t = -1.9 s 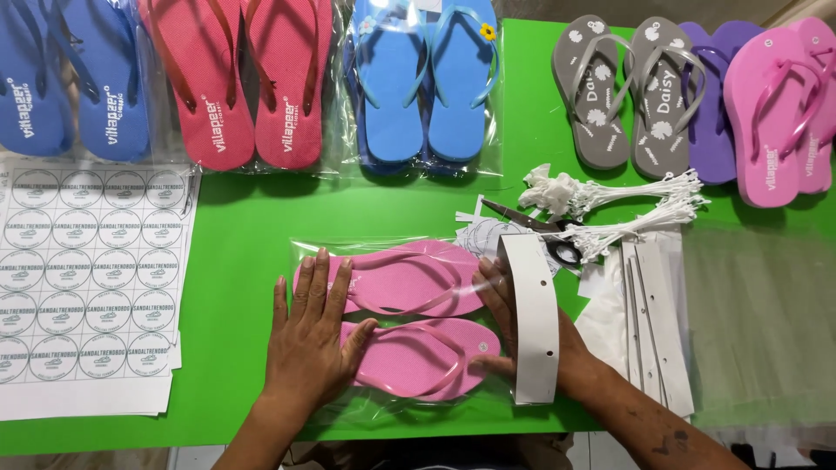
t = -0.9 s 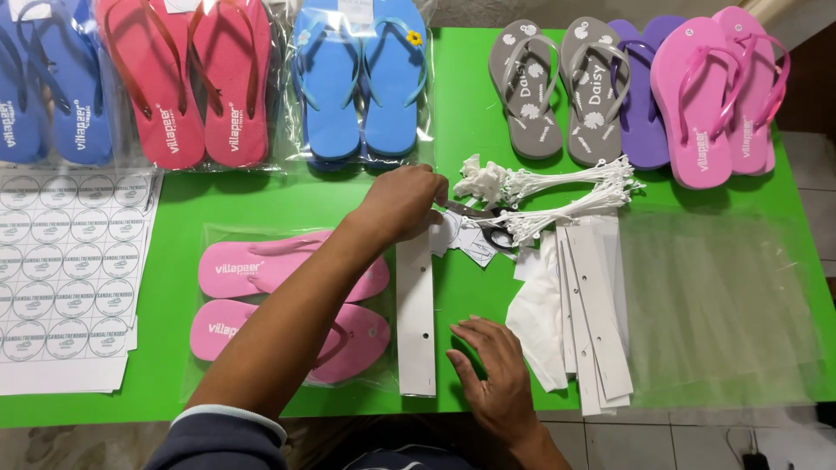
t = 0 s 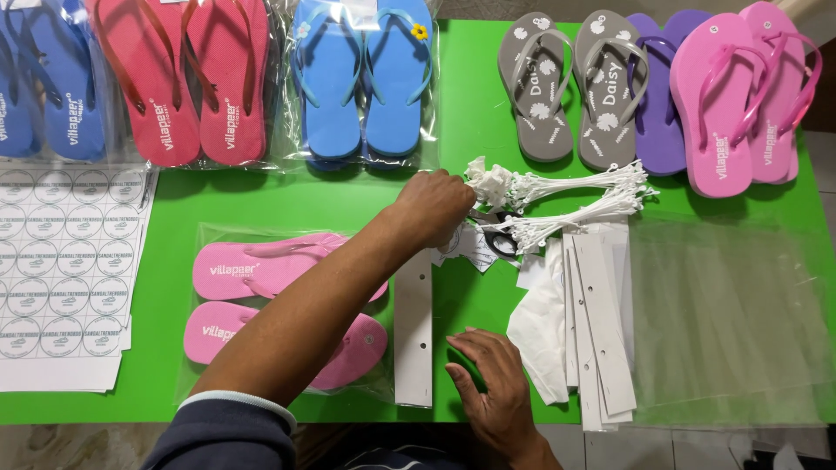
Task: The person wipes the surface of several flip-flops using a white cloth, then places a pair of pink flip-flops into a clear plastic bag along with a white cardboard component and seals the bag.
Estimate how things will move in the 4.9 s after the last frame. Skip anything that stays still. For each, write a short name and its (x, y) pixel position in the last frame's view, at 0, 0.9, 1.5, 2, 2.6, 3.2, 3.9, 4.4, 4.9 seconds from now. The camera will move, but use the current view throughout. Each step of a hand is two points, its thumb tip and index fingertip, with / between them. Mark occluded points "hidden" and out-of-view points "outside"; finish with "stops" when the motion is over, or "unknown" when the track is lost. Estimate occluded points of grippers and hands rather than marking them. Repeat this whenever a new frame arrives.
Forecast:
clear bag of pink flip-flops with white header card: (316, 313) (316, 313) (316, 313) (316, 313) (316, 313) (320, 308) (324, 313) (338, 309) (352, 326)
paper label with round logo: hidden (465, 205) (510, 211) (460, 266) (465, 293) (404, 302) (380, 302) (380, 302) (387, 309)
small blank white paper square: hidden hidden (452, 197) (435, 190) stops
left hand: (438, 229)/(445, 217) (447, 200)/(473, 190) (434, 185)/(457, 157) (430, 273)/(431, 264) (350, 301)/(344, 279) (218, 348)/(184, 310) (233, 345)/(196, 310) (330, 267)/(305, 209) (394, 239)/(391, 241)
right hand: (451, 369)/(450, 343) (476, 322)/(483, 303) (532, 219)/(528, 227) (469, 266)/(486, 235) (477, 308)/(473, 311) (416, 304)/(420, 312) (446, 297)/(441, 307) (435, 310)/(443, 282) (443, 292)/(441, 270)

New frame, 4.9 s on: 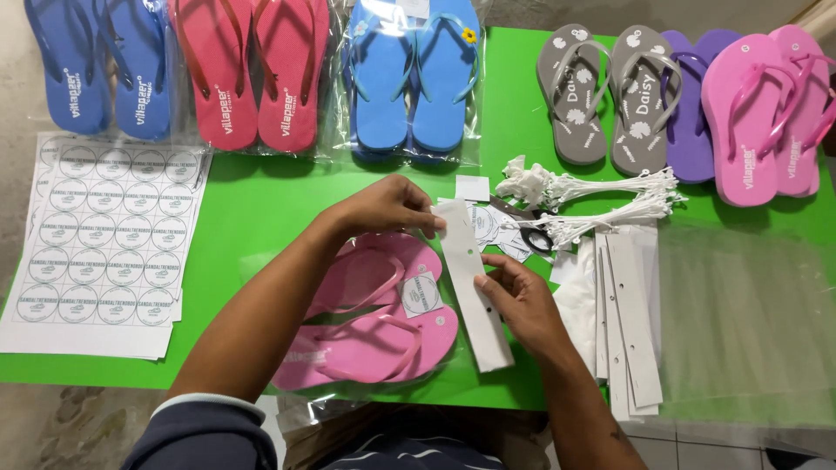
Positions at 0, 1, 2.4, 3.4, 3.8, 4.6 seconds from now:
clear bag of pink flip-flops with white header card: (385, 311) (407, 302) (415, 296) (458, 262) (486, 268) (407, 17)
paper label with round logo: (421, 295) (412, 251) (421, 242) (486, 208) (508, 210) outside
left hand: (437, 226)/(433, 229) (373, 205)/(367, 200) (360, 189)/(371, 203) (383, 339)/(385, 306) (454, 359)/(447, 334) (407, 109)/(395, 104)
right hand: (480, 279)/(477, 259) (458, 207)/(467, 205) (507, 178)/(483, 191) (582, 184)/(567, 190) (602, 187)/(594, 196) (487, 335)/(477, 312)

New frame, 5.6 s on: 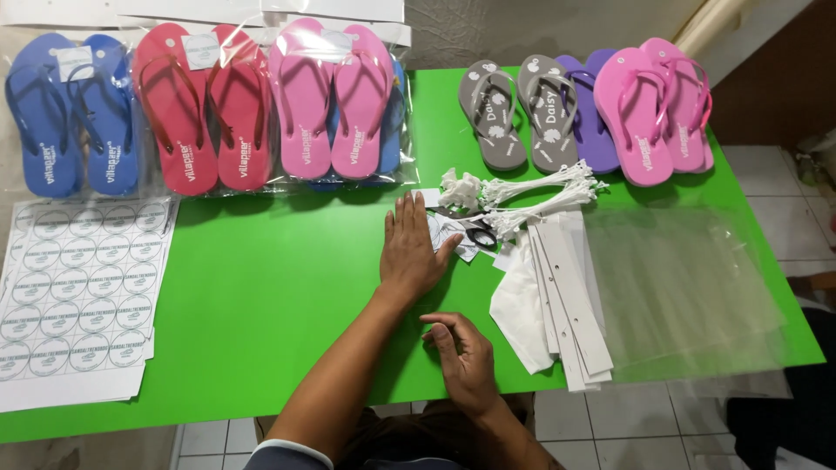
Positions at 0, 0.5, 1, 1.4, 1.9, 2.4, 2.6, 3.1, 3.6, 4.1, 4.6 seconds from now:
gray Daisy flip-flop: (492, 115) (492, 115) (492, 115) (492, 115) (492, 115) (492, 115) (492, 115) (492, 115) (494, 81) (536, 103) (345, 261)
gray Daisy flip-flop: (547, 114) (547, 114) (547, 114) (547, 114) (547, 114) (547, 114) (547, 114) (547, 114) (523, 94) (604, 57) (409, 255)
loose pink flip-flop: (635, 116) (635, 116) (635, 116) (635, 116) (635, 116) (624, 96) (617, 101) (641, 109) stops
left hand: (459, 236)/(417, 196) (378, 326)/(368, 291) (405, 312)/(398, 274) (403, 235)/(401, 214) (403, 233)/(401, 213) (406, 236)/(406, 219) (407, 237)/(408, 221) (407, 236)/(407, 222) (406, 235)/(409, 221) (402, 227)/(401, 214) (333, 250)/(339, 223)
right hand: (437, 326)/(424, 321) (407, 352)/(399, 324) (402, 312)/(424, 271) (425, 305)/(436, 277) (531, 108)/(552, 108) (603, 109)/(682, 97) (601, 129)/(661, 113) (561, 95)/(594, 89) (526, 74)/(531, 81) (529, 106)/(530, 117) (464, 137)/(479, 135)

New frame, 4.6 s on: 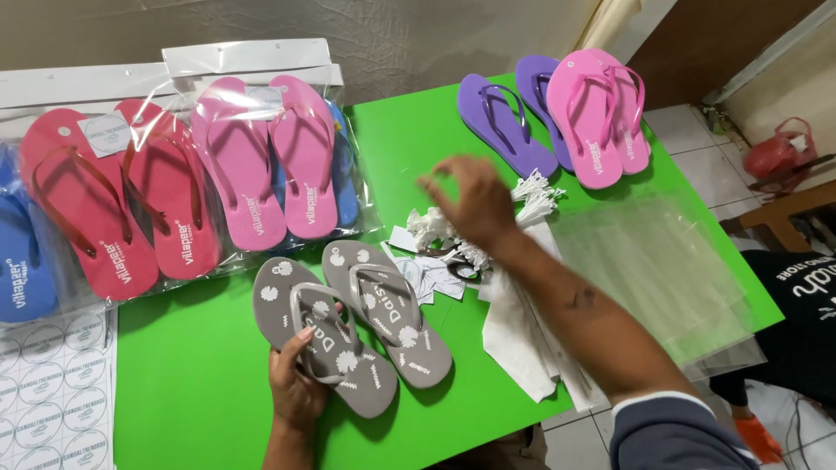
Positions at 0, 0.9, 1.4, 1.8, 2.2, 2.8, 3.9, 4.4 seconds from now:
gray Daisy flip-flop: (324, 336) (327, 329) (327, 331) (323, 337) (320, 341) (326, 344) (307, 342) (358, 376)
gray Daisy flip-flop: (388, 313) (388, 313) (388, 313) (388, 313) (384, 305) (514, 222) stops
purple flip-flop: (504, 127) (557, 107) (524, 155) stops
crumpled white cloth: (428, 227) (428, 227) (428, 227) (428, 227) (428, 227) (428, 227) (373, 357) (416, 342)
left hand: (310, 333)/(309, 296) (309, 320)/(319, 293) (310, 321)/(318, 293) (306, 325)/(315, 298) (296, 328)/(317, 313) (291, 328)/(326, 310) (260, 328)/(304, 314) (332, 346)/(353, 356)
right hand: (423, 182)/(437, 174) (520, 130)/(538, 106) (479, 218)/(482, 197) (436, 226)/(445, 193) (396, 360)/(418, 283) (449, 226)/(466, 181) (370, 373)/(385, 352) (414, 310)/(403, 300)

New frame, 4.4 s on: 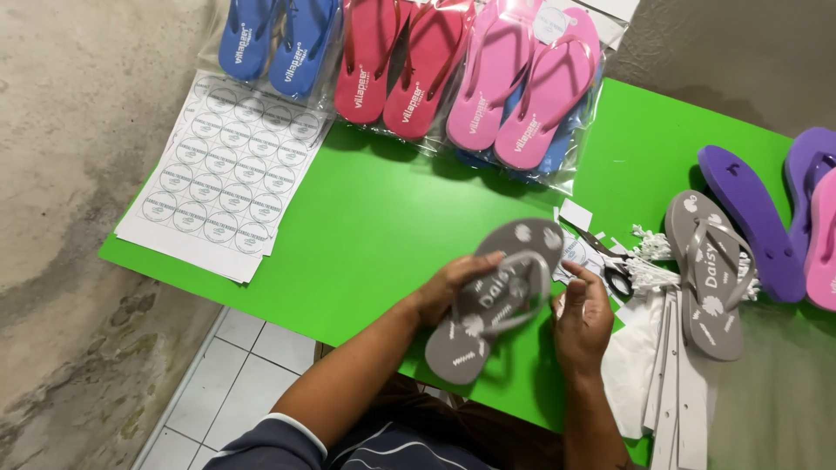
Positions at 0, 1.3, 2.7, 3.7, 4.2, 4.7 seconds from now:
gray Daisy flip-flop: (496, 298) (512, 233) (519, 232) (518, 237) stops
crumpled white cloth: (564, 305) (562, 307) (506, 245) (514, 227) (607, 184) (550, 228)
left hand: (500, 258)/(506, 279) (529, 251)/(526, 243) (520, 271)/(515, 226) (528, 271)/(520, 233) (533, 273)/(521, 231) (545, 282)/(524, 226)
right hand: (579, 280)/(563, 267) (554, 319)/(597, 285) (507, 252)/(505, 234) (517, 232)/(512, 215) (598, 188)/(616, 175) (551, 230)/(563, 216)

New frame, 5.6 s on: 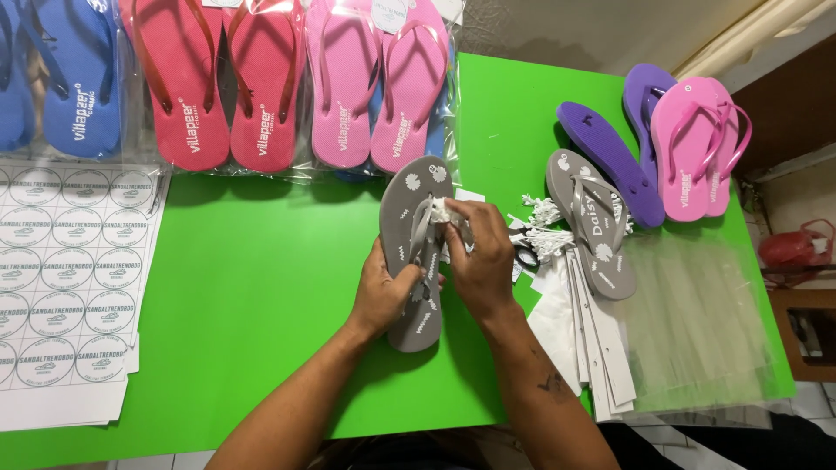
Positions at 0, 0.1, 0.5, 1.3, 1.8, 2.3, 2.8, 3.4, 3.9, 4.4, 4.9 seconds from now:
gray Daisy flip-flop: (415, 252) (416, 254) (410, 248) (414, 248) (411, 249) (409, 250) (418, 251) (387, 239) (341, 222) (342, 221) (389, 230)
crumpled white cloth: (443, 210) (446, 197) (464, 185) (460, 163) (437, 201) (496, 227) (416, 272) (400, 289) (394, 295) (394, 290) (426, 275)
left hand: (438, 279)/(427, 252) (439, 284)/(429, 256) (434, 273)/(421, 245) (440, 273)/(426, 246) (439, 274)/(425, 247) (440, 263)/(416, 230) (416, 253)/(411, 219) (404, 243)/(397, 205) (367, 244)/(366, 207) (354, 244)/(358, 210) (427, 251)/(398, 233)
right hand: (451, 224)/(450, 203) (452, 210)/(454, 190) (465, 194)/(472, 175) (459, 172)/(468, 154) (444, 211)/(446, 194) (499, 227)/(504, 208) (421, 286)/(417, 267) (410, 303)/(404, 286) (398, 306)/(384, 297) (398, 301)/(387, 290) (417, 280)/(403, 267)

